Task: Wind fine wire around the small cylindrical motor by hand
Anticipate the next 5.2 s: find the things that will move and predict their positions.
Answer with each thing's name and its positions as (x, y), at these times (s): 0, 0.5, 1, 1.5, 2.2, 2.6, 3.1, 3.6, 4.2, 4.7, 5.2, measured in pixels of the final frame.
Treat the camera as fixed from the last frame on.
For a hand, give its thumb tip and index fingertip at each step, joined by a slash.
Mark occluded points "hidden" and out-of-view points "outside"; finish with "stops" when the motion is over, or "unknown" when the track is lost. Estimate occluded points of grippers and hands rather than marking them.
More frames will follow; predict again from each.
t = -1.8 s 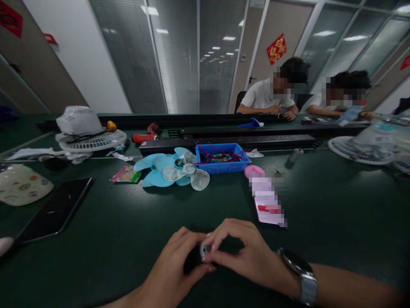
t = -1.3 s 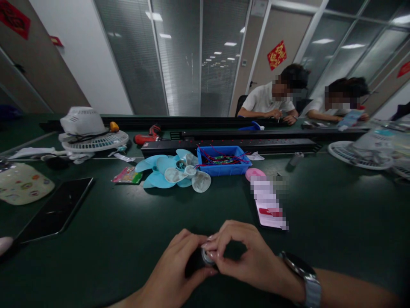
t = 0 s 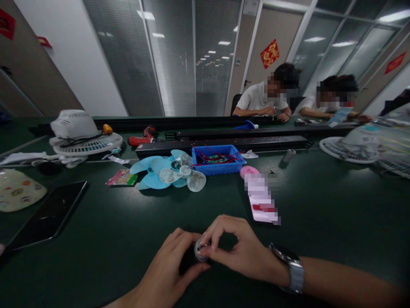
right hand: (202, 254)/(212, 254) (210, 238)/(213, 243) (218, 237)/(206, 238) (217, 232)/(208, 234) (203, 243)/(202, 249) (201, 246)/(204, 254) (196, 249)/(208, 249) (199, 249)/(213, 252) (199, 247)/(211, 254) (200, 251)/(210, 259) (203, 257)/(214, 267)

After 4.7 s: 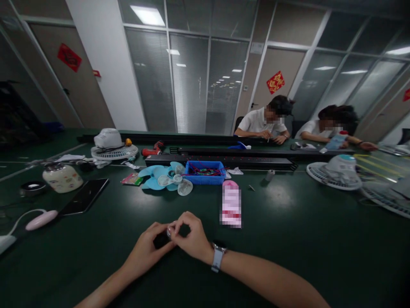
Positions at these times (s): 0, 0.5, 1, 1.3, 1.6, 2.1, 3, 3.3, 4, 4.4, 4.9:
small cylindrical motor with silver end cap: (169, 234) (171, 236) (166, 253) (166, 257) (165, 264) (167, 259) (164, 263) (165, 261) (166, 236) stops
left hand: (174, 241)/(179, 229) (175, 243)/(178, 236) (168, 262)/(173, 249) (167, 263)/(174, 247) (167, 278)/(173, 252) (167, 273)/(173, 251) (159, 279)/(168, 256) (164, 276)/(172, 254) (168, 244)/(174, 231) stops
right hand: (170, 230)/(176, 235) (171, 233)/(176, 239) (163, 251)/(168, 259) (165, 252)/(168, 262) (168, 262)/(168, 274) (166, 261)/(168, 272) (162, 266)/(166, 278) (161, 263)/(169, 274) (164, 233)/(172, 239) (165, 231)/(174, 238) (163, 229)/(176, 235)

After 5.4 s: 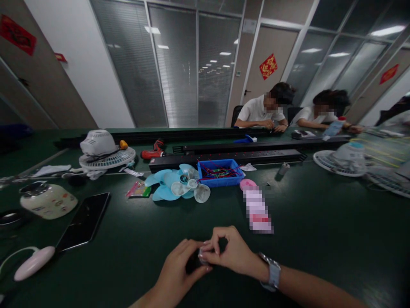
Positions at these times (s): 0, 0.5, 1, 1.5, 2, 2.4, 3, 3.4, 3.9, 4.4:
left hand: (209, 268)/(210, 251) (205, 264)/(208, 253) (206, 264)/(208, 251) (206, 263)/(208, 251) (207, 263)/(208, 250) (206, 260)/(207, 247) stops
right hand: (202, 258)/(216, 256) (203, 258)/(214, 259) (201, 256)/(213, 255) (202, 254)/(217, 257) (203, 248)/(214, 249) (224, 229)/(226, 230) (224, 228)/(224, 231) (203, 248)/(202, 252) (203, 253)/(203, 254) (198, 253)/(207, 253)

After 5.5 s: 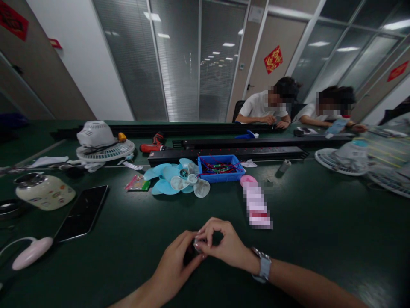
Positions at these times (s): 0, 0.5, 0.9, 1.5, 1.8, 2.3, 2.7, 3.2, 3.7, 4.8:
right hand: (198, 247)/(210, 250) (199, 245)/(211, 250) (201, 248)/(211, 253) (199, 246)/(212, 251) (199, 245)/(212, 250) (202, 247)/(209, 250) (197, 252)/(209, 248) (202, 246)/(208, 251) (201, 248)/(207, 251) (198, 247)/(218, 252)

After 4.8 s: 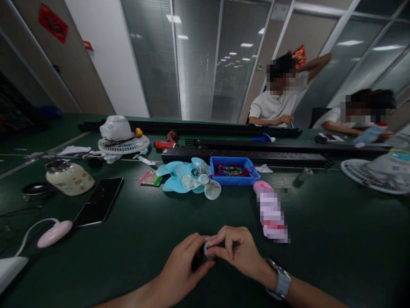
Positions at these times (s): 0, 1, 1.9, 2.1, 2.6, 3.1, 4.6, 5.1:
right hand: (208, 253)/(230, 262) (209, 254)/(229, 263) (222, 234)/(238, 246) (232, 225)/(242, 234) (230, 226)/(236, 229) (228, 226)/(237, 235) (209, 257)/(225, 269) (208, 254)/(223, 262)

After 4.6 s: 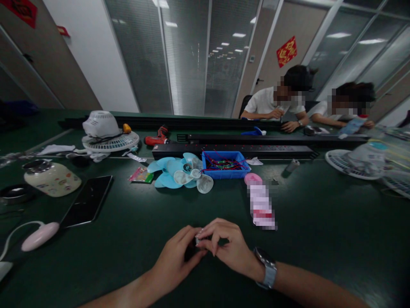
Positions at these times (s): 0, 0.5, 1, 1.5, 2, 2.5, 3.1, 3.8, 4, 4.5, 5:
left hand: (202, 249)/(206, 241) (202, 250)/(206, 241) (202, 250)/(206, 242) (202, 250)/(206, 242) (201, 251)/(206, 238) (202, 248)/(205, 231) stops
right hand: (199, 246)/(214, 256) (198, 244)/(213, 250) stops

